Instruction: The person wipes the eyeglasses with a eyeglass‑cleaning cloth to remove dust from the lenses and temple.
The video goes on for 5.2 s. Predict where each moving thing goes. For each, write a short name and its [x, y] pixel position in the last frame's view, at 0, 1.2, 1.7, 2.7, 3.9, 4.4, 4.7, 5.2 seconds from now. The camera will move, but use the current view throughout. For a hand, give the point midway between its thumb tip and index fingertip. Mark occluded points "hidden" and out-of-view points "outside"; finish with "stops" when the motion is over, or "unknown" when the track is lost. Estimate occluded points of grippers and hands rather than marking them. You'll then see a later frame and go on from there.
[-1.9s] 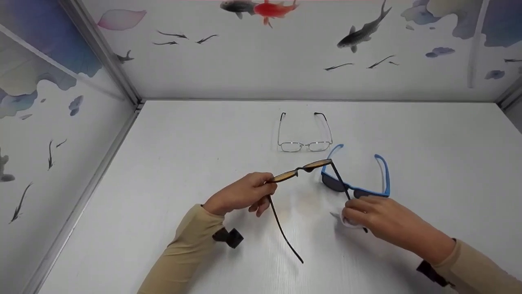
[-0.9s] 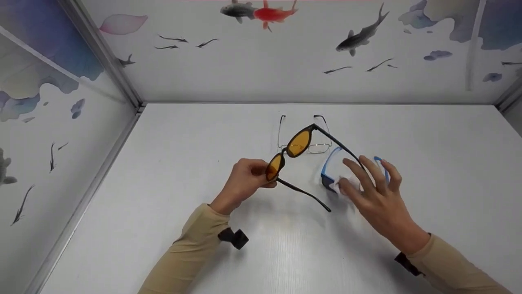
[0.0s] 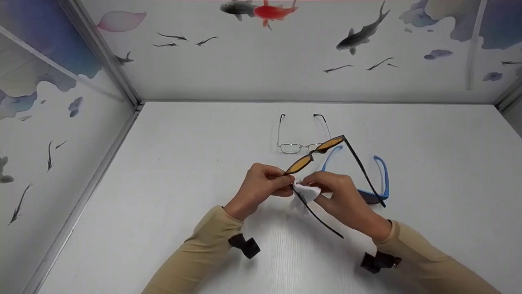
black-framed glasses with amber lenses: [315, 157] [305, 152] [322, 156] [296, 142] [320, 161] [332, 158] [316, 160] [319, 163]
white cleaning cloth: [304, 194] [331, 230] [304, 189] [328, 228] [294, 203] [293, 201] [301, 209] [320, 225]
left hand: [297, 181] [287, 174] [298, 177] [274, 161] [290, 173] [292, 174] [288, 172] [293, 175]
right hand: [307, 193] [329, 227] [305, 184] [328, 226] [292, 191] [293, 182] [305, 198] [313, 213]

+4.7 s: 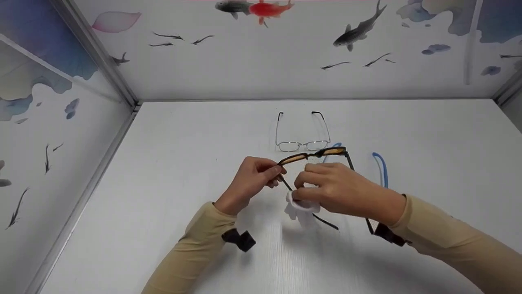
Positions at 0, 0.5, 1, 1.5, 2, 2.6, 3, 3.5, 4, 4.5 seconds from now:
black-framed glasses with amber lenses: [314, 158] [317, 161] [345, 165] [302, 152] [249, 131] [193, 107] [219, 134] [211, 154] [203, 153] [203, 153]
white cleaning cloth: [299, 207] [319, 223] [299, 210] [327, 228] [356, 207] [364, 213] [366, 213] [366, 215] [368, 207] [367, 206]
left hand: [287, 171] [291, 173] [298, 180] [277, 165] [228, 146] [174, 124] [198, 140] [196, 165] [189, 170] [206, 161]
right hand: [303, 197] [312, 211] [298, 193] [319, 213] [363, 197] [369, 203] [370, 206] [369, 207] [373, 202] [372, 199]

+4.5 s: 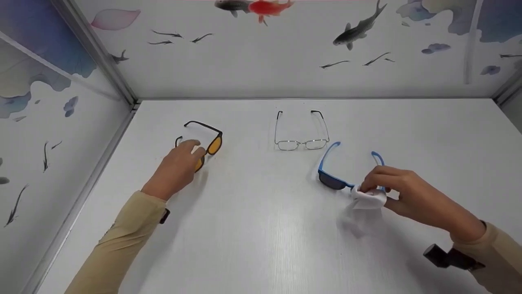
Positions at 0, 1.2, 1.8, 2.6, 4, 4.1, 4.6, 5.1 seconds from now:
silver wire-framed eyeglasses: [302, 142] [303, 141] [305, 144] [325, 153] [344, 142] [346, 144] [344, 156] [336, 158]
white cleaning cloth: [366, 204] [364, 189] [363, 193] [352, 175] [337, 161] [335, 163] [334, 174] [326, 186]
left hand: [205, 159] [285, 148] [286, 150] [308, 171] [326, 179] [328, 179] [323, 185] [319, 185]
right hand: [371, 198] [372, 184] [371, 185] [361, 168] [344, 160] [343, 162] [343, 176] [332, 185]

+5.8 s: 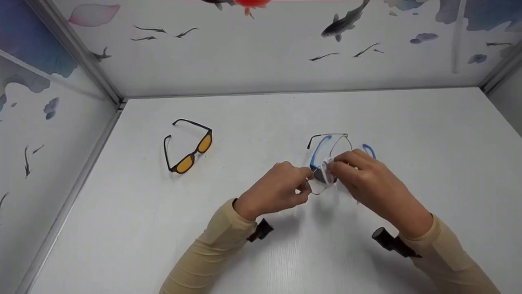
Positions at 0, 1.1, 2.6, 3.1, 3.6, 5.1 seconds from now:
silver wire-framed eyeglasses: [331, 156] [335, 168] [325, 168] [331, 180] [323, 171] [330, 143]
white cleaning cloth: [326, 172] [358, 148] [333, 174] [351, 165] [349, 170] [341, 176]
left hand: [312, 186] [314, 192] [299, 194] [305, 201] [297, 196] [311, 178]
right hand: [333, 178] [362, 148] [341, 173] [357, 162] [354, 163] [345, 165]

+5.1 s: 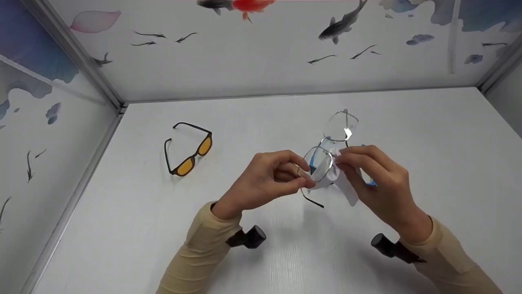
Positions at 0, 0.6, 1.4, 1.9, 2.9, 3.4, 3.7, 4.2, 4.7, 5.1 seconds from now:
silver wire-framed eyeglasses: [328, 144] [331, 145] [336, 154] [335, 156] [331, 146] [331, 148] [328, 147] [330, 151] [332, 157] [334, 160]
white cleaning cloth: [339, 176] [331, 178] [319, 176] [309, 177] [319, 186] [316, 187] [319, 179] [318, 184] [316, 194] [317, 191]
left hand: [310, 178] [318, 180] [314, 184] [321, 186] [322, 187] [325, 192] [324, 196] [326, 198] stops
right hand: [343, 164] [338, 169] [329, 175] [314, 181] [323, 174] [322, 182] [327, 172] [324, 183] [322, 191] [323, 188]

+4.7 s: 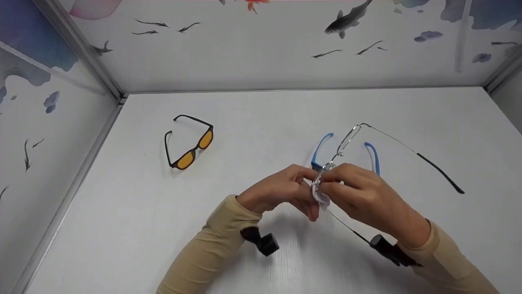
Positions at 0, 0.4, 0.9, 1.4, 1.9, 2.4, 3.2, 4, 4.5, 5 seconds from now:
silver wire-framed eyeglasses: [337, 154] [338, 157] [338, 158] [338, 164] [335, 169] [334, 164] [335, 164] [332, 160] [334, 155] [331, 151]
white cleaning cloth: [320, 192] [321, 189] [327, 187] [356, 156] [349, 161] [342, 174] [344, 166] [344, 160] [339, 164] [351, 149]
left hand: [327, 198] [327, 200] [321, 198] [321, 202] [323, 204] [319, 203] [317, 204] [311, 196] [315, 195] [311, 189]
right hand: [326, 189] [328, 185] [338, 177] [369, 145] [364, 149] [356, 157] [358, 155] [360, 149] [357, 151] [371, 145]

